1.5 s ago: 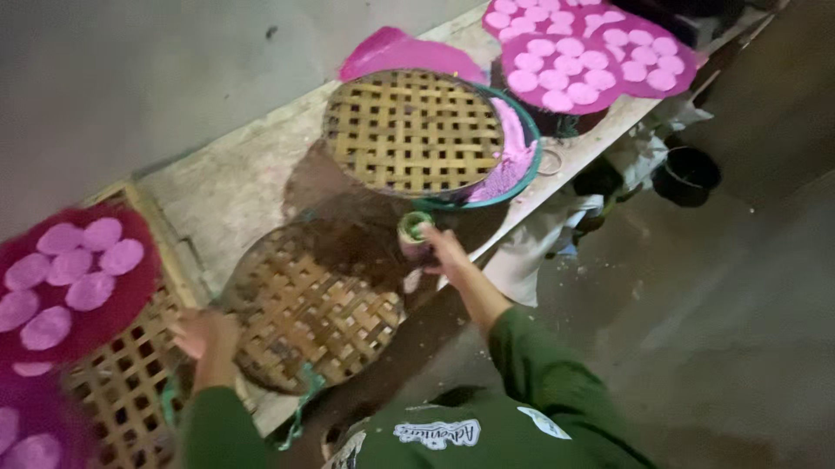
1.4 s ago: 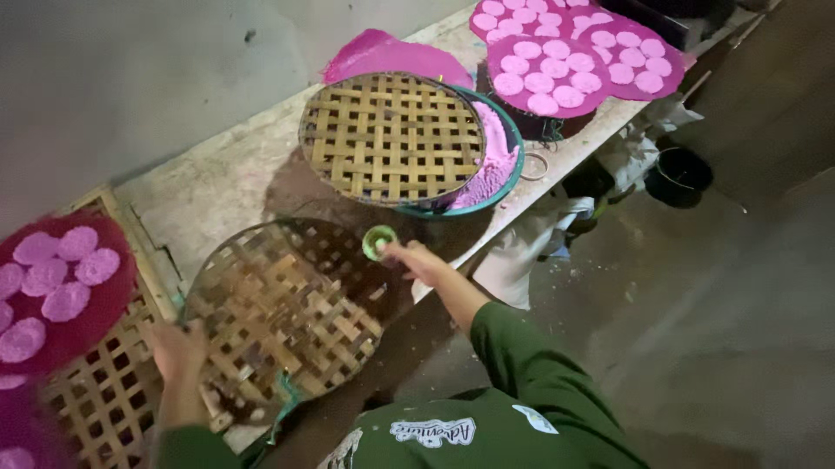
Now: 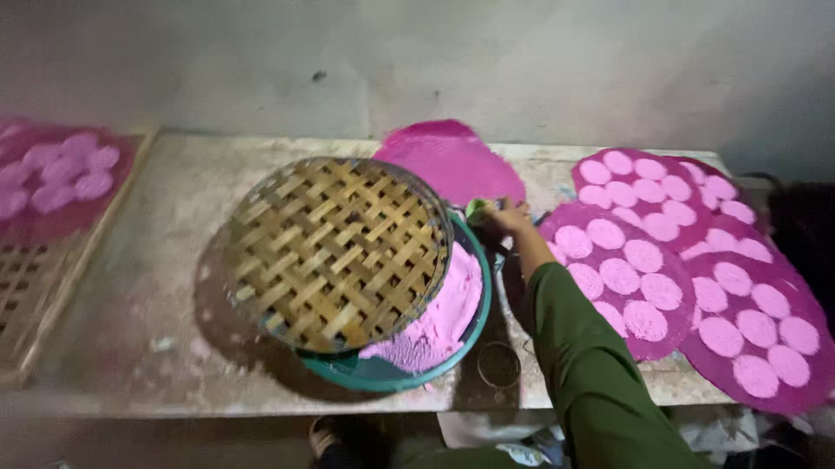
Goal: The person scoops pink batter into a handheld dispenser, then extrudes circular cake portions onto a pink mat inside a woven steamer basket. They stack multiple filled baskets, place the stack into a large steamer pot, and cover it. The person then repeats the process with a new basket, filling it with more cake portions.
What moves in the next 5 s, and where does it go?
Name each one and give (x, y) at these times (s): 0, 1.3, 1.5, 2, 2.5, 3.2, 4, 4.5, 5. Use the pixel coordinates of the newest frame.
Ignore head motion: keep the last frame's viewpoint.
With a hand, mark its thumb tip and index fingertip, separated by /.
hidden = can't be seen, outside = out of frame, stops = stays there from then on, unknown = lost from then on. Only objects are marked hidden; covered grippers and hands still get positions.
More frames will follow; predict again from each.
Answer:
woven bamboo tray with green strings: hidden outside outside (708, 372) (647, 313) (647, 263) (617, 284) stops
pink mat with round cakes: (613, 276) (592, 280) (578, 271) (584, 259) (629, 299) (627, 253) (596, 296) (596, 283) (591, 274)
right hand: (479, 203)/(502, 191) outside outside (815, 430)/(791, 406) (708, 390)/(707, 362) (706, 340)/(703, 320) (700, 368)/(706, 369) (685, 359)/(677, 345) (676, 355)/(665, 345)

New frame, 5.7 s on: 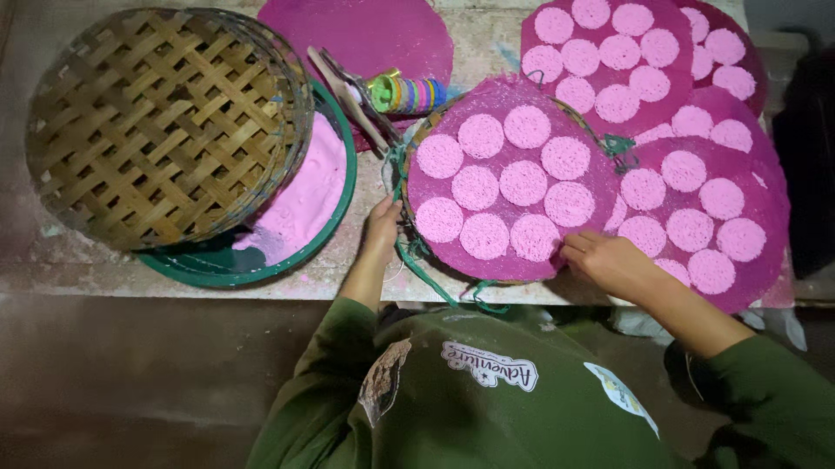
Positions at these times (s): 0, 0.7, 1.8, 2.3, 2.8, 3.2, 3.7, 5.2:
round woven bamboo tray: (163, 128) (163, 128) (163, 128) (163, 128) (163, 128) (163, 128) (163, 128) (529, 173)
stack of colorful small cups: (406, 95) (423, 91) (414, 127) stops
small green cup: hidden hidden hidden hidden (525, 279) (593, 203) (613, 155) hidden
left hand: (400, 204)/(406, 195) (376, 249)/(375, 225) (395, 255)/(399, 238) (396, 255)/(399, 239) (399, 250)/(404, 232) (410, 245)/(416, 225) (349, 261)/(351, 240) (397, 184)/(390, 158)
right hand: (571, 265)/(566, 251) (381, 101)/(357, 76) (442, 140)/(447, 96) (434, 136)/(441, 87) (519, 303)/(502, 254) (563, 227)/(592, 179) (580, 171)/(629, 146) (633, 219)/(660, 196)

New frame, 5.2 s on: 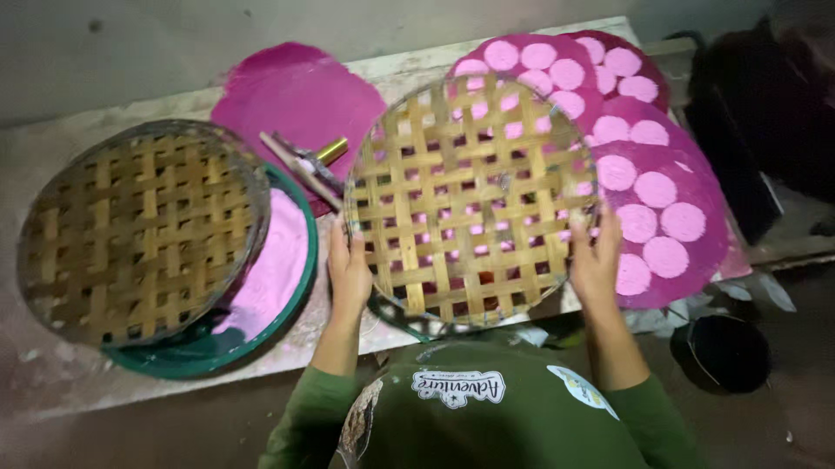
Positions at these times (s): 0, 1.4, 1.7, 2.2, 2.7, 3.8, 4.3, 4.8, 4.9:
round woven bamboo tray: (471, 201) (455, 219) stops
pink mat with round cakes: (647, 224) (626, 233) (626, 233) (719, 207) (669, 171) (458, 197) stops
left hand: (354, 234)/(343, 212) (569, 164)/(565, 158) (562, 172)/(556, 164) (655, 139)/(649, 131) (545, 133)/(539, 119) (406, 289)/(390, 278) (390, 280)/(389, 274) stops
right hand: (572, 222)/(591, 196) (707, 266)/(715, 269) (718, 259)/(725, 261) outside (808, 130)/(813, 134) (480, 211)/(477, 203) (498, 216)/(495, 210) (488, 224)/(484, 218) (486, 222)/(484, 216)

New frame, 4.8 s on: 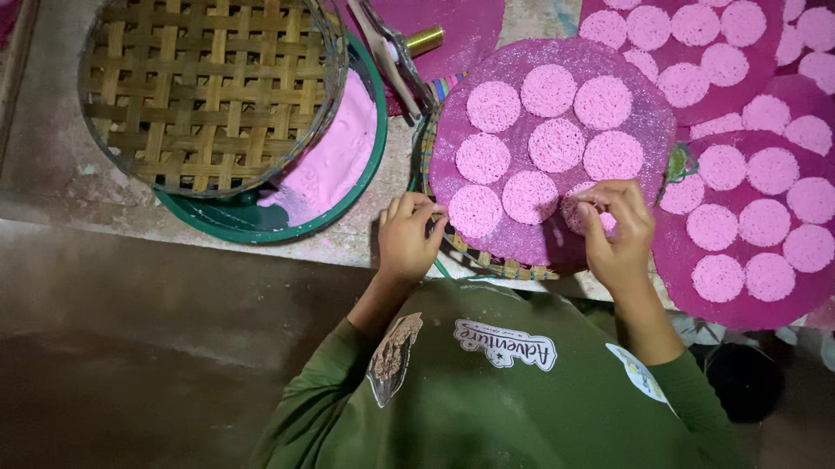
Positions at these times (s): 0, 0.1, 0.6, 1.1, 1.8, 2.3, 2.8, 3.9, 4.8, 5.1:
round woven bamboo tray: (211, 81) (211, 81) (211, 81) (211, 81) (211, 81) (211, 81) (211, 81) (211, 81) (219, 58) (225, 48)
stack of colorful small cups: (444, 87) (444, 87) hidden hidden (439, 62) (454, 93) (510, 198) hidden hidden hidden
left hand: (445, 224)/(444, 216) (446, 224)/(444, 216) (362, 201)/(360, 191) (295, 209)/(293, 196) (281, 212)/(280, 202) (341, 213)/(345, 204) (411, 200)/(414, 186) (419, 159)/(421, 142) (160, 152)/(109, 153) (130, 135)/(119, 139)
right hand: (583, 205)/(581, 197) (583, 202)/(582, 194) (435, 119)/(429, 102) (435, 94)/(440, 81) (436, 40)/(442, 26) (454, 71)/(470, 75) (509, 178)/(506, 178) (662, 218)/(655, 227) (713, 170)/(724, 163) (660, 128)/(671, 116)

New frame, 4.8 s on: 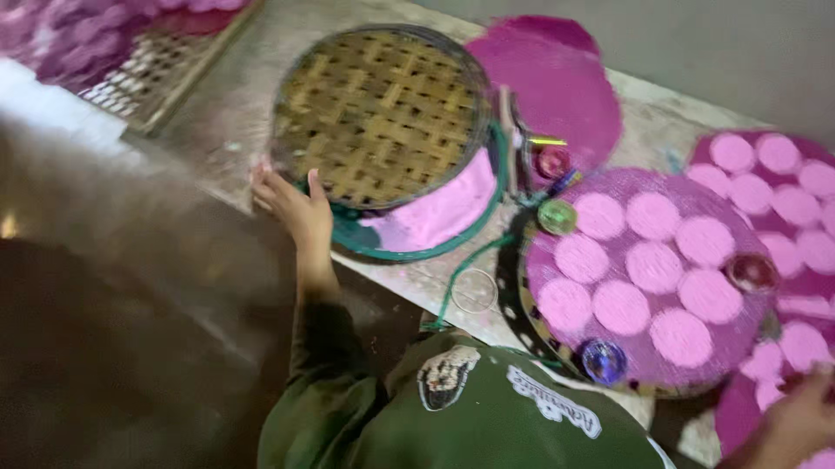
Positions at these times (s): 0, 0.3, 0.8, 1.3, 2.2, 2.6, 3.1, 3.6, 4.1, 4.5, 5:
round woven bamboo tray: (381, 115) (381, 107) (573, 132) (641, 301) (622, 306) stops
pink mat with round cakes: (789, 384) (789, 384) (789, 384) (789, 384) (795, 447) (798, 448) (803, 451) (832, 463) outside (684, 288) (648, 296)
left hand: (319, 173)/(285, 161) (294, 149)/(282, 148) (424, 176)/(421, 145) (520, 289)/(514, 259) (787, 418)/(807, 407) (782, 364)/(772, 348) (760, 357)/(749, 340) (830, 365)/(827, 353) outside (583, 206)/(587, 200) (534, 238)/(534, 232)
right hand: (805, 364)/(818, 361) (763, 306)/(777, 299) (804, 334)/outside (755, 400)/(788, 387) outside outside outside outside outside outside (798, 327)/(801, 329)

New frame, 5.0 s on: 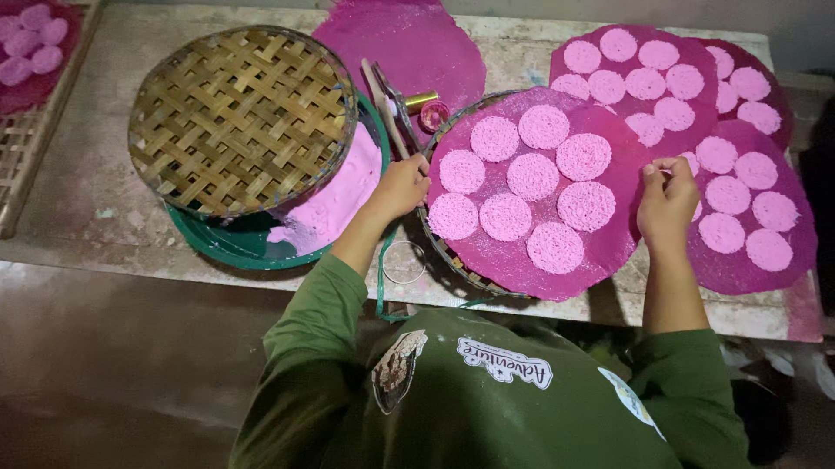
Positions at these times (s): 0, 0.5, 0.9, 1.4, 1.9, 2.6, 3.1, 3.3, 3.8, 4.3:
small pink cup: hidden hidden hidden (441, 130) (455, 140) stops
small translucent red cup: (434, 116) (434, 116) (439, 118) (445, 120) (483, 262) (503, 262) stops
left hand: (429, 179)/(427, 174) (405, 218)/(405, 205) (358, 232)/(360, 217) (378, 224)/(384, 210) (412, 218)/(404, 193) (419, 206)/(419, 188) (416, 205)/(411, 182) (400, 212)/(400, 193) (382, 231)/(391, 218) (422, 165)/(424, 153)
right hand: (651, 168)/(654, 168) (475, 111)/(475, 97) (421, 117)/(424, 105) (440, 144)/(433, 104) (475, 292)/(470, 226) (649, 253)/(653, 246) (595, 146)/(598, 132) (459, 118)/(450, 109) (437, 115)/(439, 112) (491, 67)/(486, 56)

